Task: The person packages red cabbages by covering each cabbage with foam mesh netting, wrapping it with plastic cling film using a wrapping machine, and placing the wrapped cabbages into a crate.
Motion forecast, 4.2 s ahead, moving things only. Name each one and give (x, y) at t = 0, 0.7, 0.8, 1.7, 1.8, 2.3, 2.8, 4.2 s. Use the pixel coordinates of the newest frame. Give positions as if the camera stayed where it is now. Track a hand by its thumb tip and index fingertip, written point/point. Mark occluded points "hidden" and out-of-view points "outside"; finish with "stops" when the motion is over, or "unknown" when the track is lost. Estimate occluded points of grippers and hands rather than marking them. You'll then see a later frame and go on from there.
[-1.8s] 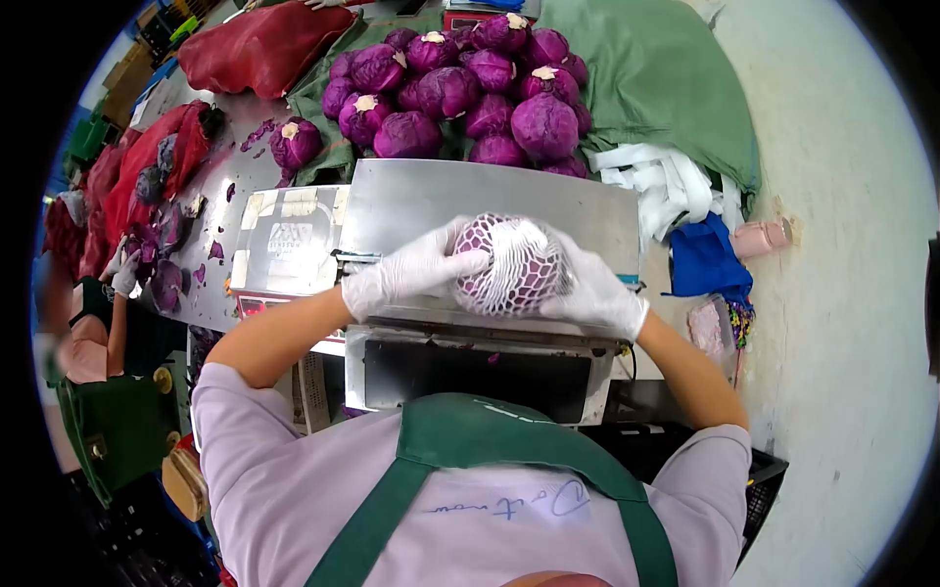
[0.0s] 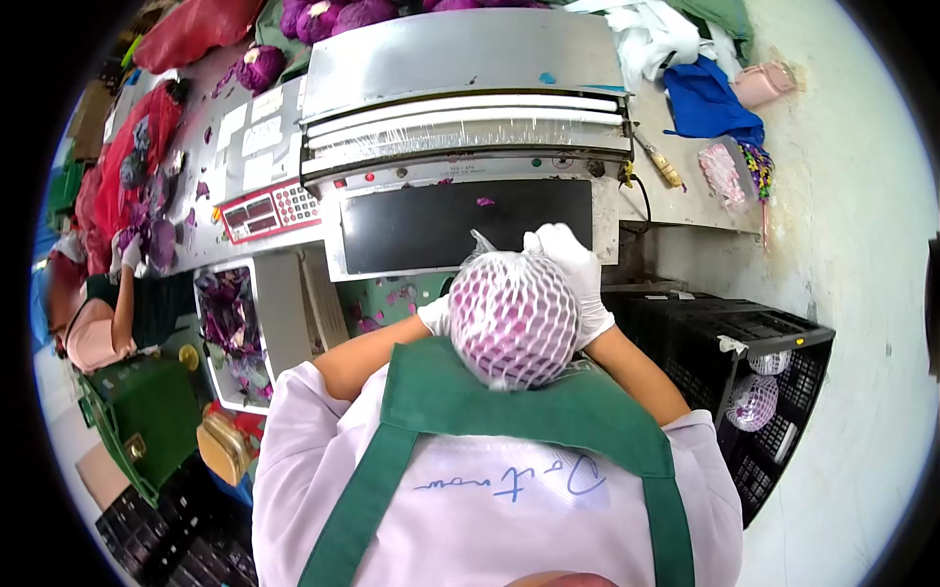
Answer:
red cabbage in white foam net: (513, 318) (413, 403) (431, 404) (745, 447) (731, 443) hidden hidden hidden
small red cabbage: outside outside outside outside outside outside outside (222, 137)
left hand: (489, 281)/(509, 278) (422, 349)/(458, 358) (443, 377)/(463, 386) (616, 340)/(628, 326) (577, 320)/(591, 307) (349, 13)/outside outside (237, 150)/(192, 148)
right hand: (528, 237)/(538, 249) (428, 331)/(405, 311) (447, 342)/(438, 308) (738, 433)/(751, 436) (742, 441)/(742, 436) (832, 332)/(851, 316) (747, 82)/(742, 65) (630, 19)/(618, 1)

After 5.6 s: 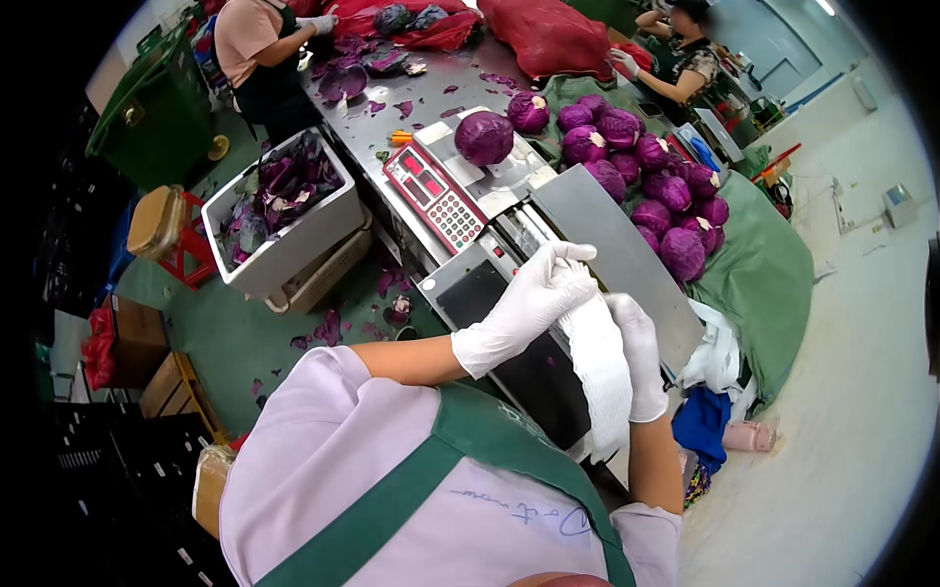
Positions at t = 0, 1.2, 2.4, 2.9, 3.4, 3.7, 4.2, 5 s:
small red cabbage: (483, 138) (484, 141) (600, 340) (633, 282) (630, 285) (641, 275) (641, 275) (604, 323)
white foam net sleeve: (598, 360) (495, 146) (599, 330) (625, 291) (625, 293) (638, 280) (638, 280) (608, 319)
sheet of clear cling film: hidden hidden hidden hidden hidden hidden (614, 306) (570, 286)
left hand: (596, 278)/(595, 281) (453, 138)/(451, 142) (568, 208)/(575, 201) (654, 240)/(653, 248) (646, 232)/(640, 238) (522, 194)/(559, 213) (566, 233)/(565, 241) (630, 282)/(620, 325)
right hand: (619, 305)/(580, 308) (511, 127)/(494, 134) (646, 330)/(622, 308) (663, 280)/(657, 275) (674, 285)/(664, 282) (674, 382)/(675, 355) (662, 374)/(662, 372) (634, 345)/(608, 330)

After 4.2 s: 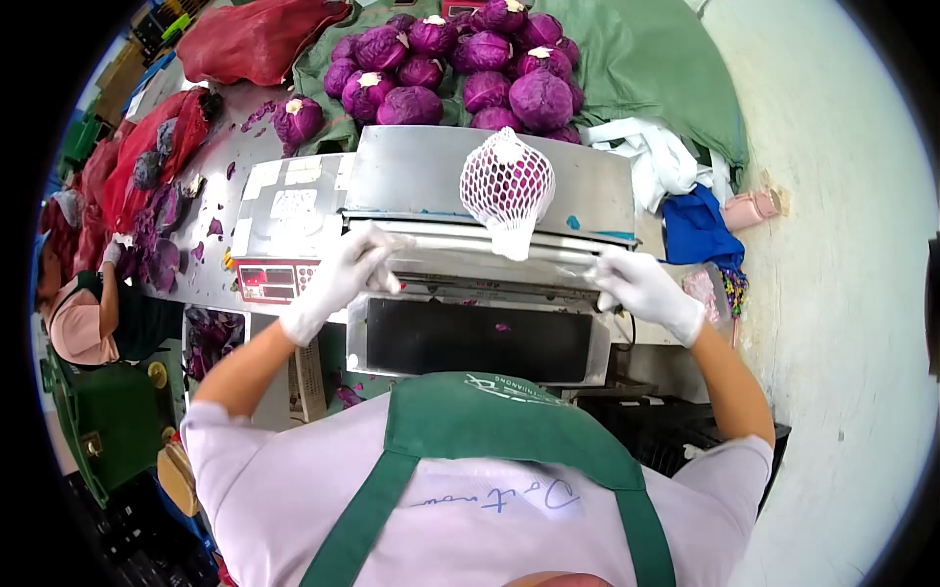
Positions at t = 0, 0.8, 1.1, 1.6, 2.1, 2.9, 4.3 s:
small red cabbage: (507, 183) (502, 290) (497, 356) (495, 357) (481, 397) (421, 438) (680, 557)
white foam net sleeve: (508, 194) (503, 283) (497, 351) (496, 354) (481, 395) (422, 435) (680, 557)
sheet of clear cling film: (496, 267) (431, 303) (448, 307) (437, 354) (482, 400) (421, 434) (681, 559)
left hand: (385, 248)/(394, 252) (485, 240)/(520, 278) (470, 309)/(502, 337) (384, 338)/(403, 354) (473, 395)/(475, 394) (402, 343)/(447, 401) (604, 485)/(605, 475)
right hand: (608, 282)/(607, 281) (539, 319)/(515, 287) (529, 355)/(501, 338) (578, 366)/(566, 374) (508, 387)/(494, 388) (467, 380)/(476, 386) (697, 568)/(692, 555)

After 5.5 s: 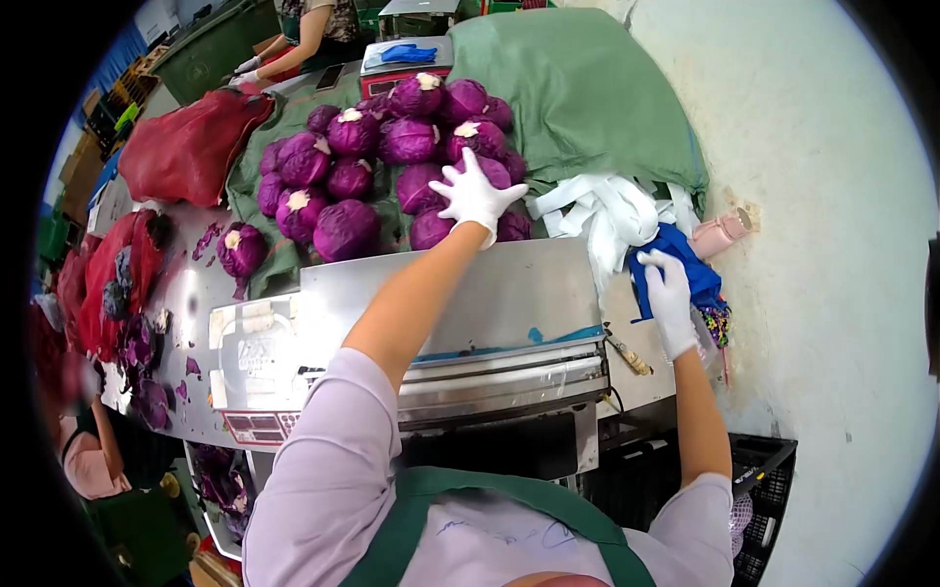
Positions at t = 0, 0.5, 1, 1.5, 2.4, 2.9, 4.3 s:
large red cabbage: (483, 182) (480, 190) (489, 196) (421, 288) (357, 386) (357, 386) (414, 544)
white foam net sleeve: hidden (606, 204) (576, 181) (609, 308) (441, 501) (496, 388) (446, 515)
left hand: (523, 191)/(464, 149) (486, 157)/(436, 154) (488, 168)/(451, 160) (415, 262)/(381, 240) (439, 442)/(433, 430) (476, 486)/(488, 479) (365, 459)/(388, 446)
right hand: (651, 268)/(646, 259) (603, 212)/(614, 207) (587, 173)/(590, 171) (603, 275)/(603, 284) (433, 462)/(418, 418) (525, 355)/(514, 367) (483, 555)/(443, 533)

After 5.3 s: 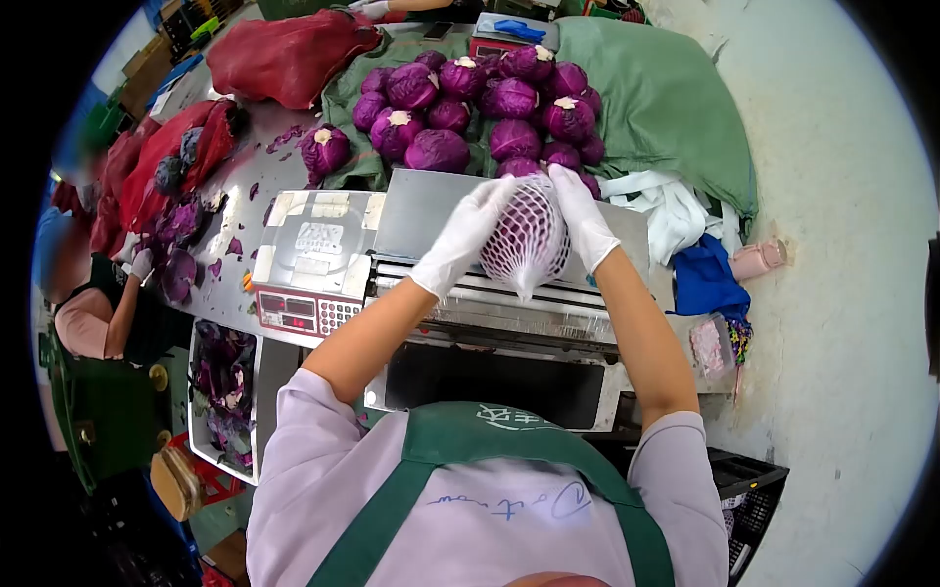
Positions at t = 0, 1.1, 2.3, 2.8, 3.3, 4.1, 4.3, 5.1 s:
large red cabbage: (524, 232) (529, 237) (518, 387) (514, 404) (507, 440) (462, 567) (488, 564) (707, 524)
white foam net sleeve: (524, 242) (533, 239) (518, 389) (514, 404) (507, 440) (464, 567) (489, 566) (706, 523)
sheet of clear cling film: hidden (518, 318) (462, 337) (467, 386) (451, 441) (464, 570) (497, 572) (708, 527)
left hand: (511, 179)/(517, 183) (419, 287)/(461, 284) (488, 340)/(509, 375) (415, 413)/(418, 420) (401, 422)/(417, 429) (508, 451)/(544, 454) (515, 525)/(550, 501) (688, 580)/(695, 551)
right hand: (555, 164)/(547, 166) (600, 320)/(584, 309) (566, 397)/(544, 371) (576, 446)/(564, 437) (592, 448)/(590, 458) (495, 547)/(452, 518) (552, 525)/(524, 516) (729, 533)/(729, 516)

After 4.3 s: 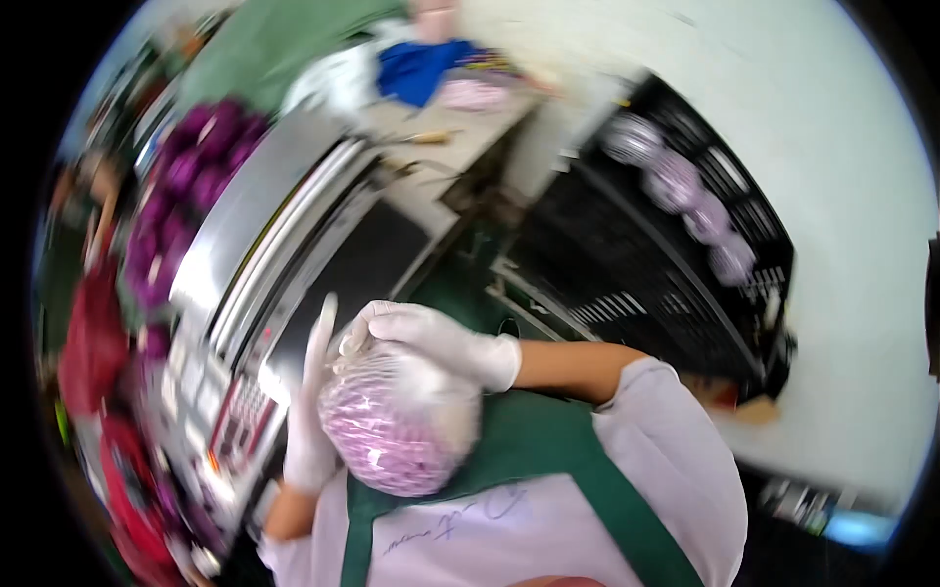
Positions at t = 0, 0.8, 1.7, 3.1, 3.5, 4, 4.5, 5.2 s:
large red cabbage: (397, 418) (641, 174) hidden hidden hidden hidden hidden hidden
red cabbage with pale stem: (184, 250) (184, 250) (184, 250) (186, 223) (196, 210) (201, 199) (179, 214) (149, 262)
white foam net sleeve: (399, 418) (640, 174) hidden hidden hidden hidden hidden hidden
white foam net sleeve: hidden hidden hidden hidden hidden (353, 57) (257, 37) (203, 259)
sheet of clear cling film: (399, 415) (644, 174) hidden hidden hidden hidden hidden hidden
left hand: (286, 351)/(344, 307) (633, 204)/(610, 183) (156, 356)/(157, 344) (148, 251)/(161, 246) (174, 202)/(158, 186) (191, 206)/(170, 194) (167, 226)/(156, 217) (164, 280)/(161, 265)
right hand: (370, 321)/(351, 344) (668, 155)/(650, 147) (413, 195)/(402, 185) (196, 172)/(190, 185) (227, 167)/(231, 175) (347, 56)/(358, 49) (277, 32)/(276, 30) (218, 243)/(230, 246)

